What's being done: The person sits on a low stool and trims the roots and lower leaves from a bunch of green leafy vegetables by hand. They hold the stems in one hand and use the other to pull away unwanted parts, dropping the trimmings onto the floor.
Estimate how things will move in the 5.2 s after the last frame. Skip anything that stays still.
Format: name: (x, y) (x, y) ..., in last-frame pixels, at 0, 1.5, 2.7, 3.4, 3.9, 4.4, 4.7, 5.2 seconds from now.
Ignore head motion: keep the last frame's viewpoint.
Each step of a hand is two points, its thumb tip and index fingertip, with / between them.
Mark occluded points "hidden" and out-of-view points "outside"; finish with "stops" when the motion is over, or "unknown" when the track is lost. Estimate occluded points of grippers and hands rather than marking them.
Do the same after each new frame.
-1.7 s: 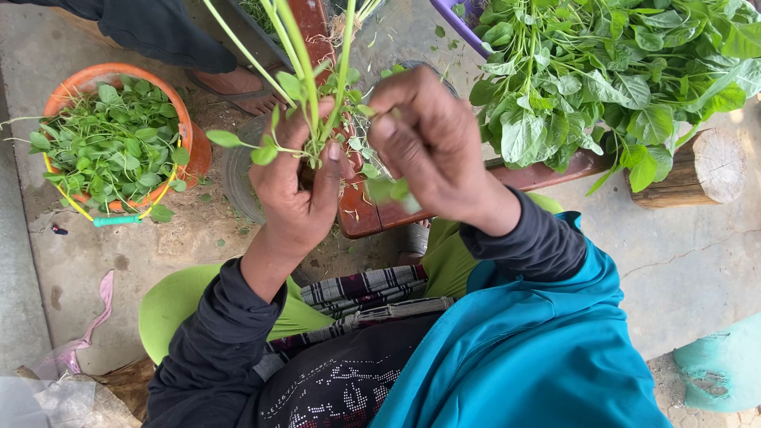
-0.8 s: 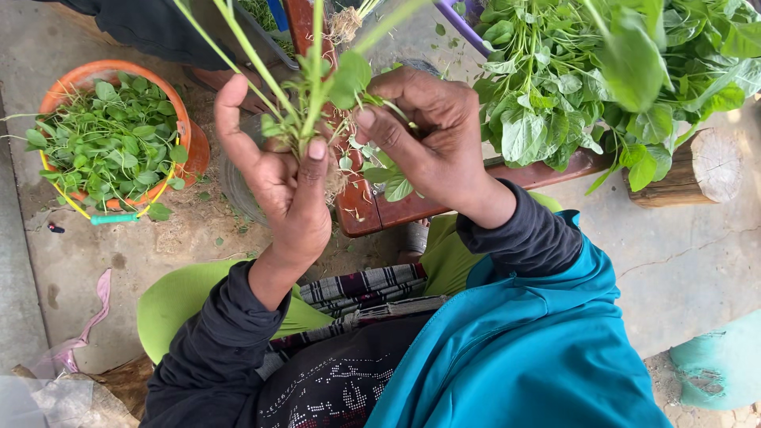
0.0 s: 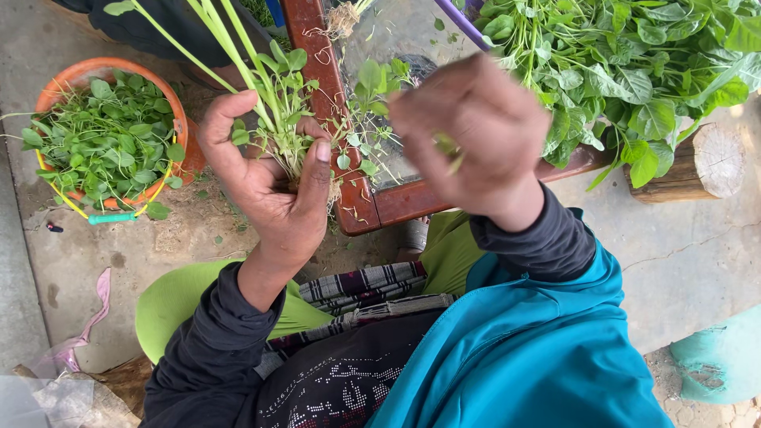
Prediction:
bunch of leafy greens with roots: (264, 97) (257, 64) (275, 99) (226, 120) (246, 125) (235, 127) (238, 124) (223, 123)
left hand: (323, 139)/(254, 109) (301, 107)/(273, 84) (313, 145)/(295, 111) (272, 137)/(238, 104) (287, 141)/(261, 113) (281, 147)/(259, 123) (269, 147)/(250, 122) (253, 134)/(235, 114)

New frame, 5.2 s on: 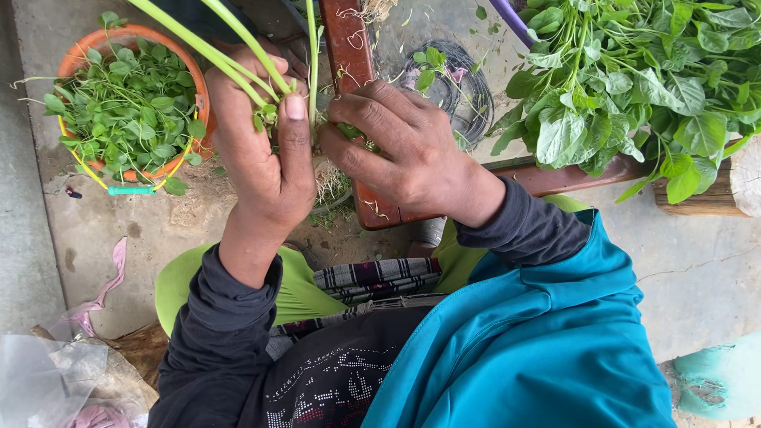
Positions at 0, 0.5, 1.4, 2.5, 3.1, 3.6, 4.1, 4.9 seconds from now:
bunch of leafy greens with roots: (259, 83) (266, 87) (268, 89) (320, 82) (280, 87) (265, 88) (223, 106) (234, 94)
left hand: (290, 98)/(273, 73) (307, 108)/(282, 77) (309, 101)/(279, 70) (351, 128)/(341, 73) (316, 129)/(316, 77) (308, 122)/(309, 84) (281, 137)/(275, 138) (288, 117)/(293, 40)
right hand: (354, 158)/(322, 127) (359, 92)/(361, 85) (336, 120)/(341, 109) (353, 97)/(320, 51) (327, 162)/(315, 120) (344, 109)/(340, 103) (319, 155)/(305, 128) (337, 133)/(323, 108)

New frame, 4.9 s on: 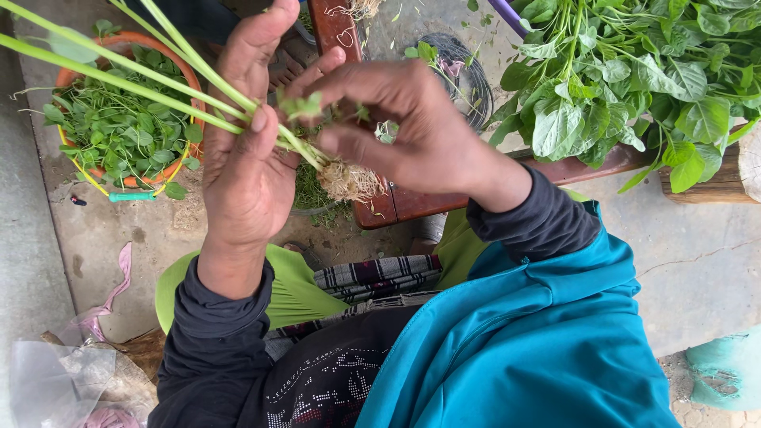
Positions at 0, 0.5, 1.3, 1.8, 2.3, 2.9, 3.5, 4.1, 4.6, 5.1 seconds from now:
bunch of leafy greens with roots: (216, 100) (213, 101) (189, 109) (192, 114) (183, 122) (195, 120) (179, 116) (185, 108) (193, 110) (187, 120)
left hand: (271, 120)/(275, 43) (283, 102)/(281, 70) (228, 122)/(269, 92) (254, 106)/(269, 77) (231, 96)/(262, 95) (248, 87)/(269, 93) (223, 91)/(248, 99) (216, 88)/(250, 79) (248, 95)/(247, 77) (238, 93)/(229, 81)
right hand: (325, 134)/(309, 110) (331, 126)/(325, 113) (317, 146)/(306, 130) (308, 158)/(313, 136) (321, 114)/(319, 101) (336, 127)/(316, 112) (324, 151)/(317, 141) (328, 176)/(323, 164) (330, 126)/(340, 117) (319, 157)/(321, 147)

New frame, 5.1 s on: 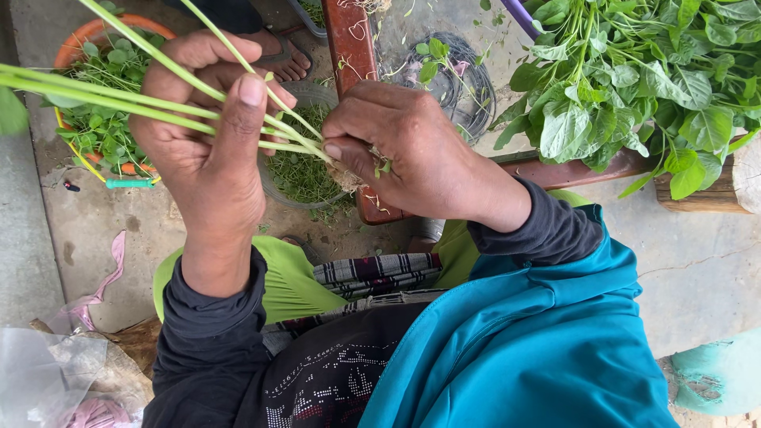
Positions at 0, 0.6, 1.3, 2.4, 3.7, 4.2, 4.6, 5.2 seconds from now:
bunch of leafy greens with roots: (200, 105) (197, 106) (219, 101) (218, 89) (209, 59) (184, 75) (198, 69) (251, 101)
left hand: (254, 78)/(244, 66) (247, 88)/(239, 70) (283, 100)/(290, 74) (291, 94)/(298, 53) (267, 93)/(274, 21) (295, 90)/(292, 44) (332, 91)/(342, 73) (357, 165)/(368, 159)
right hand: (332, 150)/(335, 139) (346, 160)/(345, 148) (319, 141)/(319, 97) (319, 141)/(312, 117) (368, 85)/(362, 77) (340, 111)/(333, 97) (426, 76)/(435, 47) (390, 153)/(398, 129)

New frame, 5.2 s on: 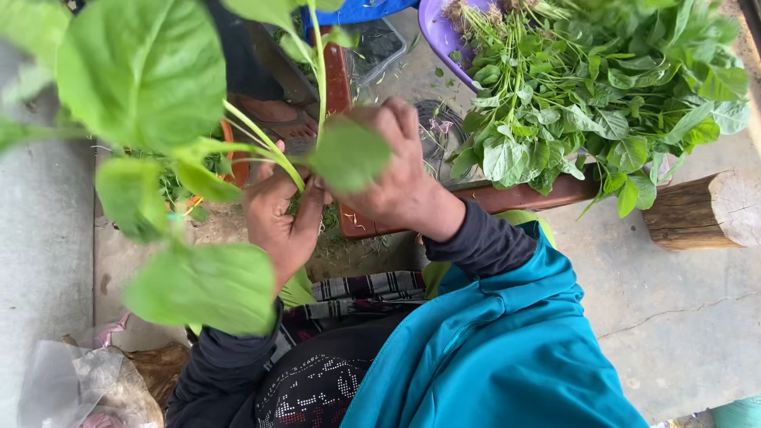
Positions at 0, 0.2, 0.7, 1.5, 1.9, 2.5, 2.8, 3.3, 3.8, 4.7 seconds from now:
bunch of leafy greens with roots: (244, 137) (248, 139) (258, 140) (283, 139) (285, 146) (292, 153) (293, 155) (284, 153) (289, 154) (237, 150)
left hand: (316, 181)/(324, 177) (309, 182)/(319, 165) (301, 184)/(307, 171) (308, 204)/(320, 186) (289, 182)/(315, 195) (292, 195)/(326, 222) (290, 200)/(326, 225) (279, 195)/(314, 222) (287, 199)/(321, 222) (228, 186)/(280, 193)
right hand: (332, 168)/(326, 147) (349, 123)/(351, 113) (325, 156)/(305, 131) (339, 142)/(321, 106) (338, 156)/(326, 128) (313, 179)/(312, 155) (332, 149)/(325, 135) (322, 175)/(301, 142) (333, 201)/(309, 151) (337, 122)/(320, 103)

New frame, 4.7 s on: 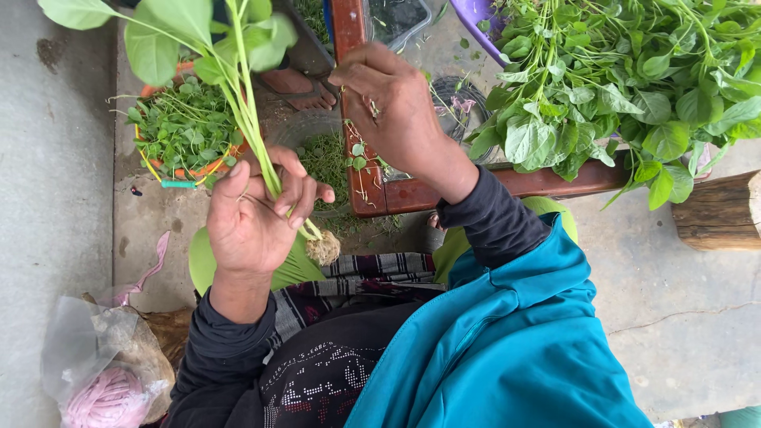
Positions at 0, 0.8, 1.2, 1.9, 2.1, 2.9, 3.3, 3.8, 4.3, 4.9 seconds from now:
bunch of leafy greens with roots: (247, 125) (187, 155) (177, 172) (180, 180) (178, 189) (198, 175) (216, 185) (195, 204) (172, 212) (168, 213)
left hand: (239, 164)/(292, 171) (264, 155)/(258, 130) (271, 173)/(272, 162) (272, 170)/(276, 157) (281, 170)/(283, 160) (263, 171)/(276, 164) (259, 172)/(262, 133) (242, 188)/(252, 173) (256, 173)/(262, 164) (268, 169)/(270, 165)
right hand: (353, 97)/(335, 76) (321, 156)/(313, 139) (323, 162)/(315, 144) (317, 170)/(309, 143) (318, 170)/(305, 157) (349, 163)/(341, 128) (334, 186)/(323, 159) (340, 165)/(344, 165) (321, 204)/(302, 188) (316, 194)/(314, 181)

